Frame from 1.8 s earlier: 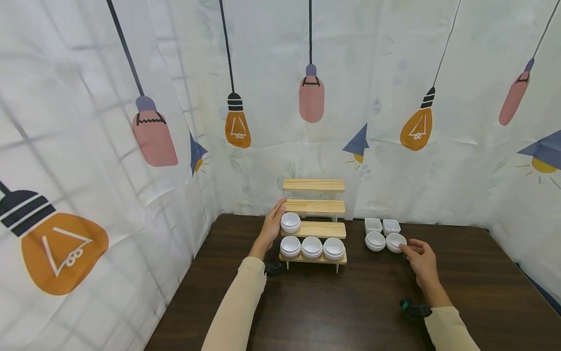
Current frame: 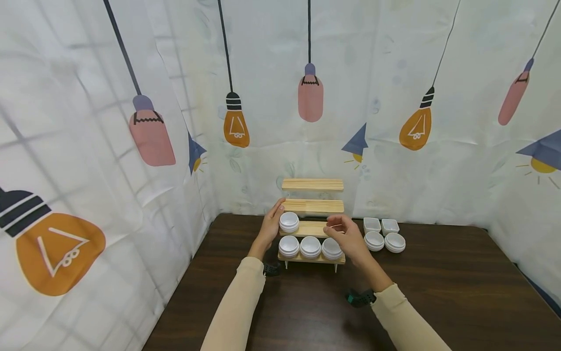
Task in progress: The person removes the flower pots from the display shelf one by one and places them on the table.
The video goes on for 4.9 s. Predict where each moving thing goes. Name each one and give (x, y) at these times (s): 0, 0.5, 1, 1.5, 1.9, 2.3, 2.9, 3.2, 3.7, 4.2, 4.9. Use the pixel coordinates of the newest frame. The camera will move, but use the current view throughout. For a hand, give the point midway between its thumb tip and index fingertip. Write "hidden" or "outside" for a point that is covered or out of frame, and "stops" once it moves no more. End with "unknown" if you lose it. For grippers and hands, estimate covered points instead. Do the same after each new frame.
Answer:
right hand: (318, 226) (304, 221) (294, 219) (289, 220) (285, 220) stops

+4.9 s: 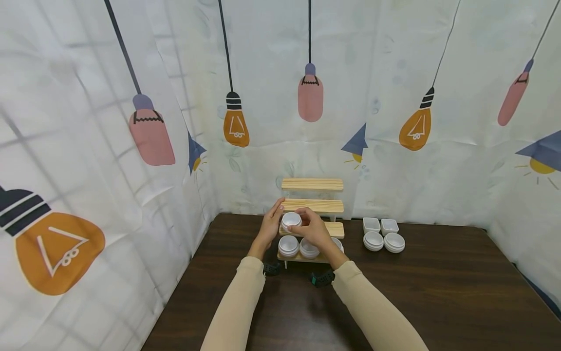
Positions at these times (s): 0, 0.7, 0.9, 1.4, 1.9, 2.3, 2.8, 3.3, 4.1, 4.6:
round white flower pot: (291, 222) (301, 222) (307, 220) (314, 222) (322, 223) (329, 224) (333, 226) (340, 227) (350, 231) (355, 233)
left hand: (275, 202) (274, 202) (274, 202) (277, 208) (275, 214) (277, 218) (276, 221) stops
right hand: (282, 221) (293, 220) (299, 219) (308, 221) (315, 222) (322, 224) (326, 226) (334, 227) (343, 231) (350, 232)

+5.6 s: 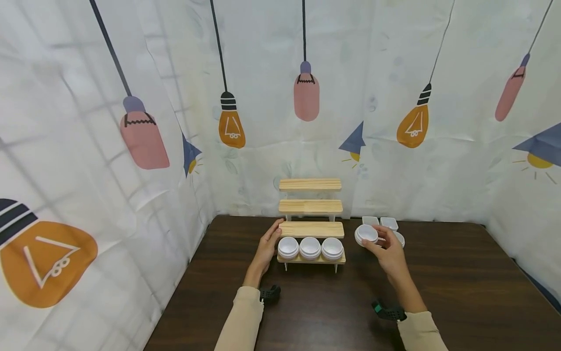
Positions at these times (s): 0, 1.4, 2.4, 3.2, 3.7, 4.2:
round white flower pot: (366, 235) (376, 249) (376, 254) stops
right hand: (361, 235) (372, 248) (371, 254) stops

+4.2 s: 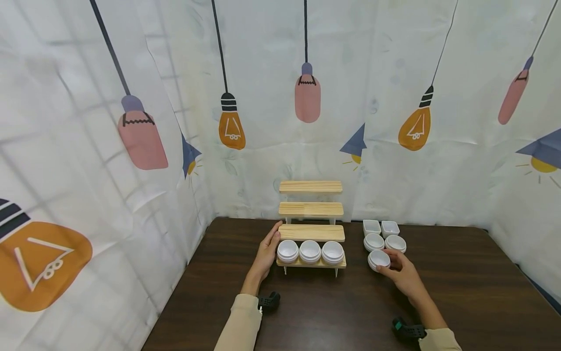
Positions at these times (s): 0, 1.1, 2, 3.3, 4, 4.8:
right hand: (373, 261) (373, 260) (375, 260) (354, 252) (339, 257) (331, 255)

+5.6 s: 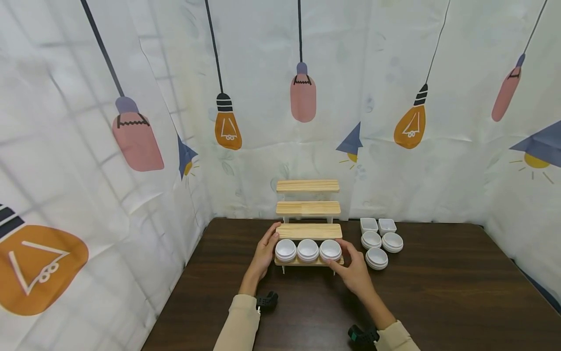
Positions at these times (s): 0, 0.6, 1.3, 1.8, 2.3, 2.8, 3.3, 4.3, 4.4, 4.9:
round white flower pot: (330, 252) (333, 253) (341, 249) (351, 245) (360, 243) (366, 243) (373, 243) (394, 244) (394, 244) (399, 247)
right hand: (322, 253) (325, 253) (333, 250) (345, 246) (353, 244) (359, 243) (367, 243) (388, 245) (390, 245) (394, 247)

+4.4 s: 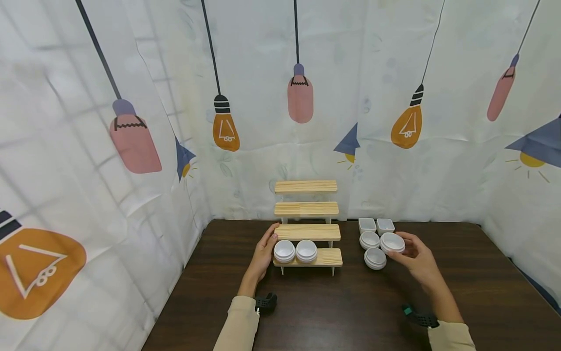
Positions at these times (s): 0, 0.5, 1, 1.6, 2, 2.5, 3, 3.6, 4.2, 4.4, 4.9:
round white flower pot: (392, 244) (397, 246) (400, 248) (400, 253) (399, 256) stops
right hand: (388, 245) (392, 247) (396, 249) (396, 253) (394, 257) stops

